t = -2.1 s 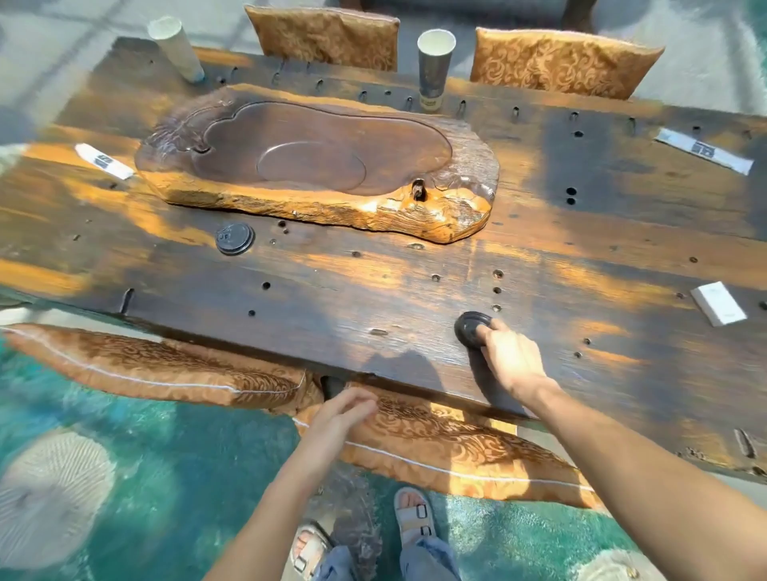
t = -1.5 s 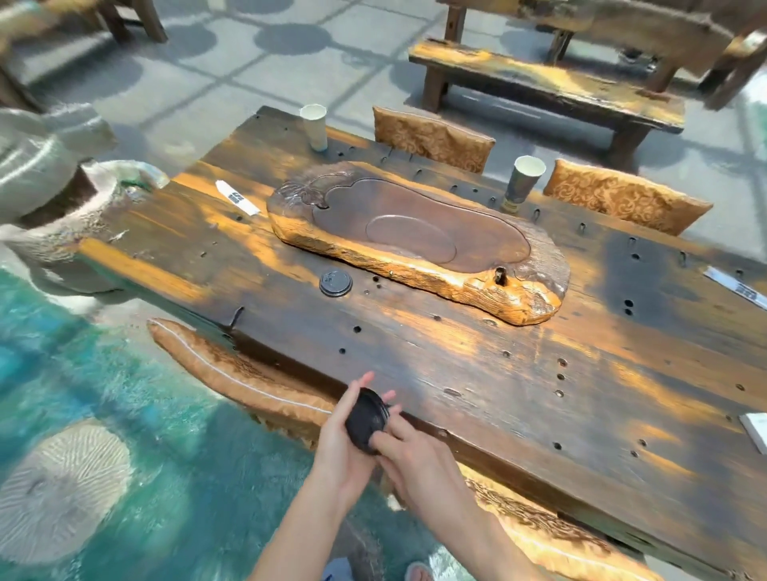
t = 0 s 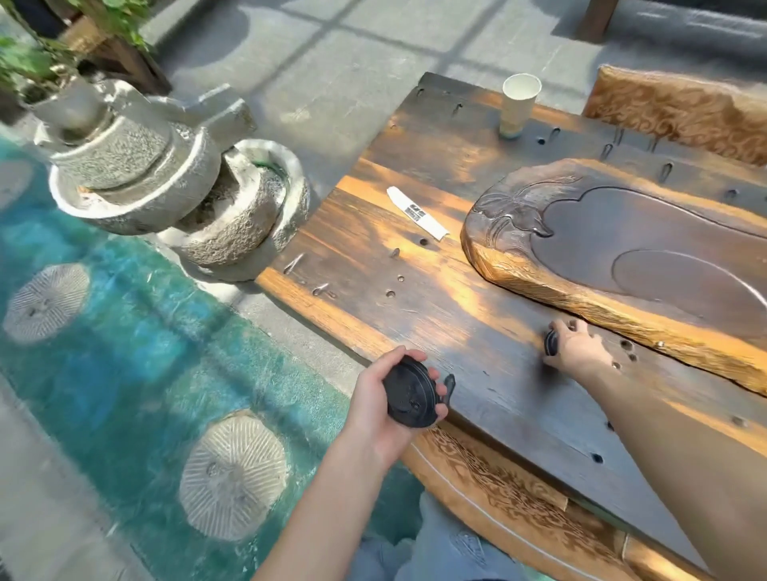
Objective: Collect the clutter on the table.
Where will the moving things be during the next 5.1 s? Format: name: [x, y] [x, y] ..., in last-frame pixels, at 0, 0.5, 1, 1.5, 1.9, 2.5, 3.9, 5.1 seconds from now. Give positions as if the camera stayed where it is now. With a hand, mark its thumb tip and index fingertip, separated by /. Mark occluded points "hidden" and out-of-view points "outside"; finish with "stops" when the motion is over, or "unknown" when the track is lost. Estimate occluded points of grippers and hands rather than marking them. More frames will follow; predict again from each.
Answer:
black plastic cup lid: [410, 392] [366, 351] [280, 298] [255, 222] [262, 168] hidden hidden hidden
black plastic cup lid: [554, 343] [506, 340] [295, 301] [267, 224] [277, 178] [297, 140] [381, 56] [453, 27]
long white printed wrapper: [417, 213] [417, 213] [417, 213] [417, 213] [417, 213] [417, 213] [419, 205] [463, 9]
left hand: [414, 351]/[426, 360] [371, 319]/[387, 332] [280, 251]/[323, 294] [257, 190]/[290, 219] [273, 143]/[298, 158] [289, 97]/[317, 120] [383, 44]/[398, 50] [455, 6]/[473, 20]
right hand: [544, 360]/[552, 335] [490, 325]/[512, 311] [254, 326]/[283, 317] [230, 236]/[242, 232] [256, 172]/[268, 188] [392, 205]/[408, 206] [414, 203]/[423, 208] outside/[484, 5]

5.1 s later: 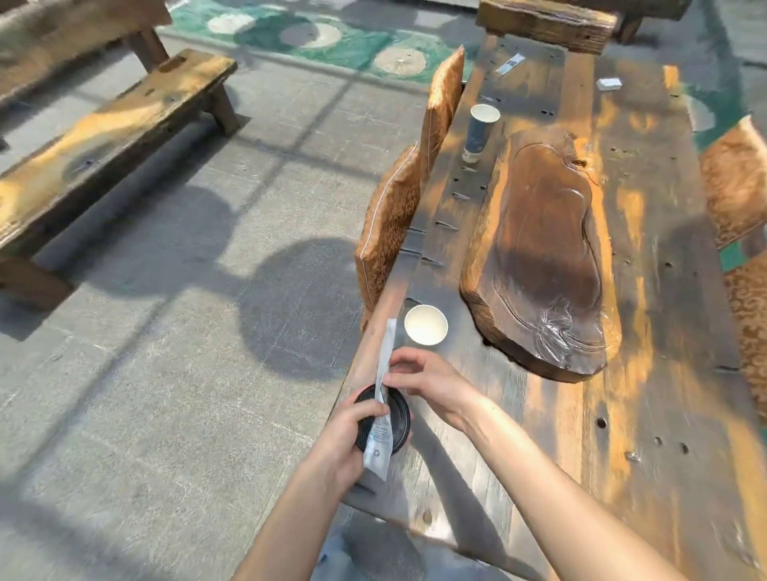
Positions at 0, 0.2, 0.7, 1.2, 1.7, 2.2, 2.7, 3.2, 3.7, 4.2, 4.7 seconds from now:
black plastic cup lid: [383, 419] [340, 410] [270, 367] [278, 278] [338, 186] [347, 124] [353, 77] [398, 61] [437, 49] [446, 52] [448, 49]
long white printed wrapper: [381, 401] [339, 389] [273, 350] [282, 264] [344, 175] [356, 115] [361, 71] [405, 56] [444, 44] [453, 46] [454, 44]
white paper cup: [425, 327] [425, 327] [425, 327] [423, 319] [416, 313] [413, 232] [404, 166] [488, 64] [482, 105] [478, 112] [478, 115]
left hand: [389, 414]/[394, 385] [345, 408]/[359, 391] [274, 364]/[295, 349] [283, 275]/[299, 274] [344, 182]/[360, 177] [352, 121]/[367, 119] [356, 77]/[369, 75] [401, 61]/[414, 59] [441, 49]/[453, 51] [450, 51]/[462, 51] [451, 49]/[463, 47]
right hand: [380, 381]/[379, 368] [372, 366]/[371, 363] [404, 363]/[434, 335] [412, 317]/[443, 308] [405, 311]/[434, 301] [400, 228]/[433, 224] [394, 163]/[424, 158] [477, 69]/[509, 49] [467, 105]/[497, 100] [465, 114]/[492, 109] [465, 116]/[490, 116]

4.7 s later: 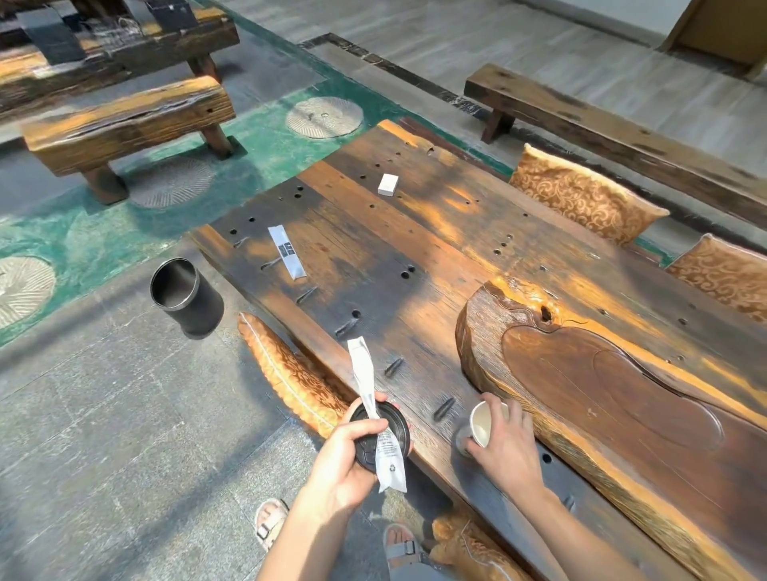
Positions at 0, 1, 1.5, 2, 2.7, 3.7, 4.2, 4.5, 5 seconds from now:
black plastic cup lid: [379, 435] [191, 301] [201, 206] [218, 193] [187, 194] [212, 189] [195, 177] [199, 164] [247, 136]
long white printed wrapper: [374, 414] [188, 286] [201, 195] [221, 182] [189, 184] [220, 174] [198, 162] [205, 154] [251, 128]
long white printed wrapper: [286, 250] [286, 250] [286, 250] [286, 250] [291, 250] [222, 183] [199, 169] [206, 161] [252, 135]
white paper cup: [481, 424] [329, 297] [337, 240] stops
blue paper cup: [469, 436] [332, 316] [339, 264] stops
left hand: [390, 433]/[390, 402] [192, 294]/[203, 281] [206, 204]/[213, 196] [221, 189]/[235, 183] [190, 190]/[207, 186] [229, 171]/[237, 176] [206, 170]/[211, 166] [209, 156]/[215, 152] [256, 129]/[265, 128]
right hand: [466, 442]/[485, 403] [309, 309]/[339, 279] [318, 250]/[349, 229] [308, 234]/[351, 214] [298, 263]/[305, 260] [216, 194]/[222, 172] [188, 183]/[186, 176] [192, 172]/[191, 172] [312, 189]/[313, 185]

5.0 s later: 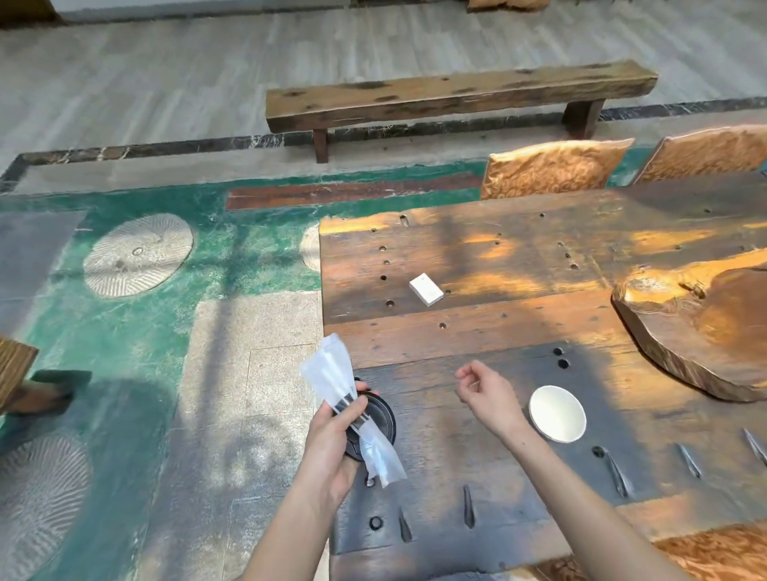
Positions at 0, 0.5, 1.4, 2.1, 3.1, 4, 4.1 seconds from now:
black plastic cup lid: [367, 426] [350, 347] [352, 360] [385, 382] [446, 405] [326, 516] [295, 535]
long white printed wrapper: [355, 409] [340, 331] [346, 345] [364, 343] [431, 366] [308, 458] [274, 483]
long white printed wrapper: [346, 412] [334, 335] [339, 352] [350, 360] [415, 380] [286, 480] [253, 502]
white paper cup: [557, 413] [557, 413] [557, 413] [557, 413] [552, 407] [462, 517] [442, 539]
blue paper cup: [535, 417] [535, 417] [535, 417] [535, 417] [527, 424] [444, 495] [424, 507]
small white box: [425, 289] [425, 289] [368, 305] [379, 359] [444, 388] [323, 489] [291, 507]
left hand: [370, 404]/[369, 388] [351, 328]/[351, 317] [354, 342]/[356, 332] [387, 350]/[379, 352] [452, 390]/[443, 382] [327, 496]/[328, 480] [294, 516]/[298, 500]
right hand: [463, 391]/[460, 386] [433, 311]/[438, 305] [374, 321]/[376, 305] [377, 382]/[383, 355] [531, 412]/[560, 396] [429, 534]/[464, 494] [410, 556]/[441, 515]

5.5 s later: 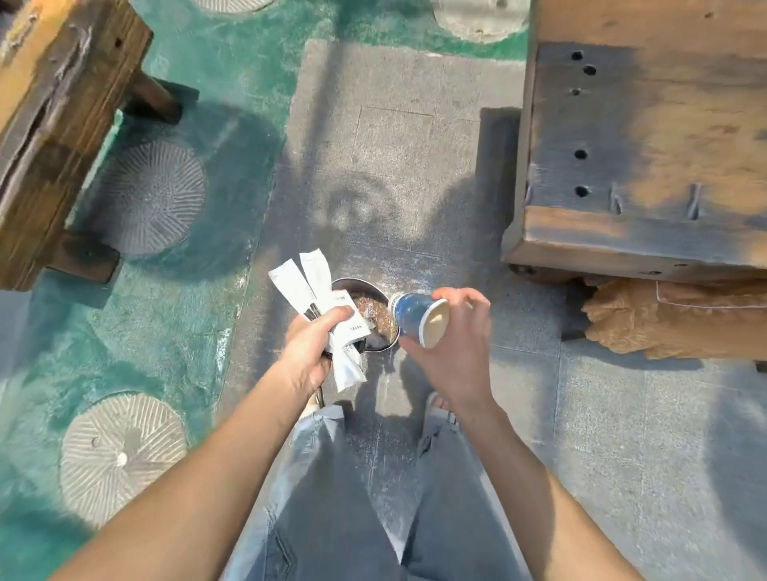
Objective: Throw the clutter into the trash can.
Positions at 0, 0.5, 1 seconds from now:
long white printed wrapper: [327, 300] [343, 295] [353, 302]
long white printed wrapper: [310, 311] [333, 298] [355, 332]
white paper cup: [434, 323] [367, 311] [362, 333]
blue paper cup: [412, 314] [359, 307] hidden
small white box: [343, 317] [350, 308] [363, 310]
left hand: [354, 321]/[348, 310] [352, 309]/[345, 300] [365, 311]/[357, 312]
right hand: [398, 337]/[432, 295] [360, 312]/[376, 300] [367, 316]/[369, 324]

